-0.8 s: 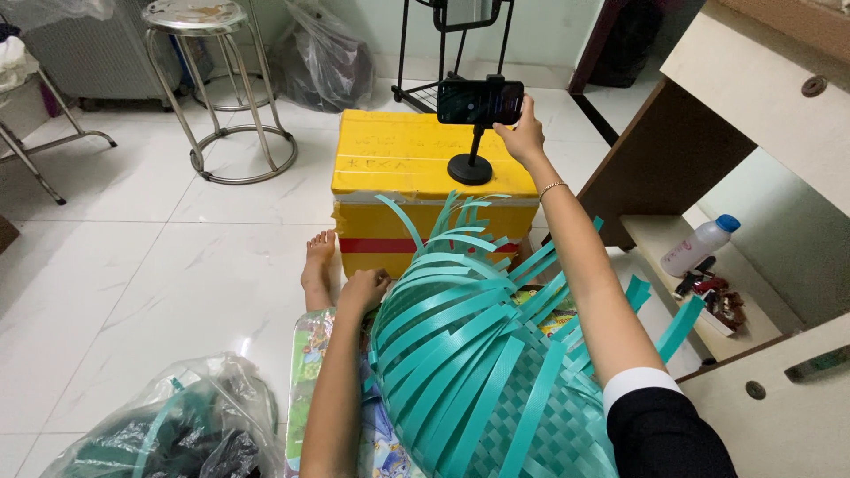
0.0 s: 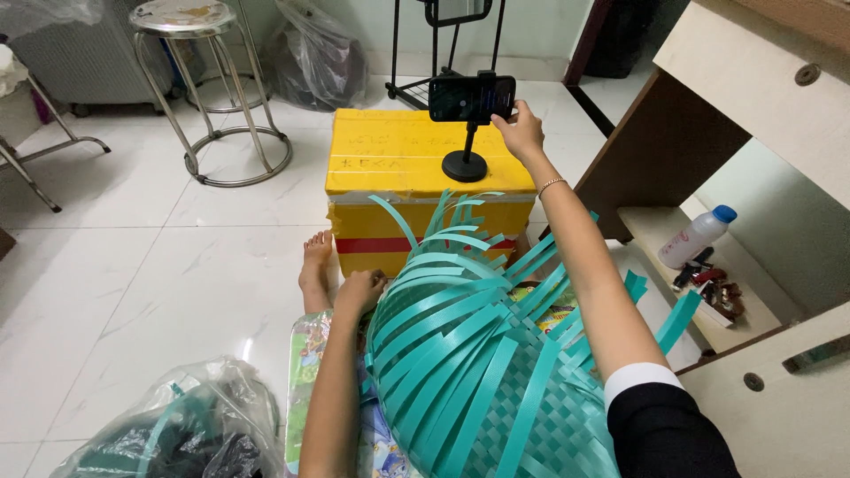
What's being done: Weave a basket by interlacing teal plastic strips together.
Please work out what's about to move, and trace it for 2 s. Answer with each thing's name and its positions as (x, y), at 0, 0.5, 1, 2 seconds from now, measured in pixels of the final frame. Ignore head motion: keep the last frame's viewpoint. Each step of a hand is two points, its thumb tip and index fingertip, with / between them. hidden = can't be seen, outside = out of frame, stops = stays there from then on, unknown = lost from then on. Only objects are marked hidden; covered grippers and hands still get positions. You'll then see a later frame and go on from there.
right hand: (493, 117)/(508, 107) (492, 114)/(506, 108) (501, 109)/(503, 109) (513, 110)/(522, 93)

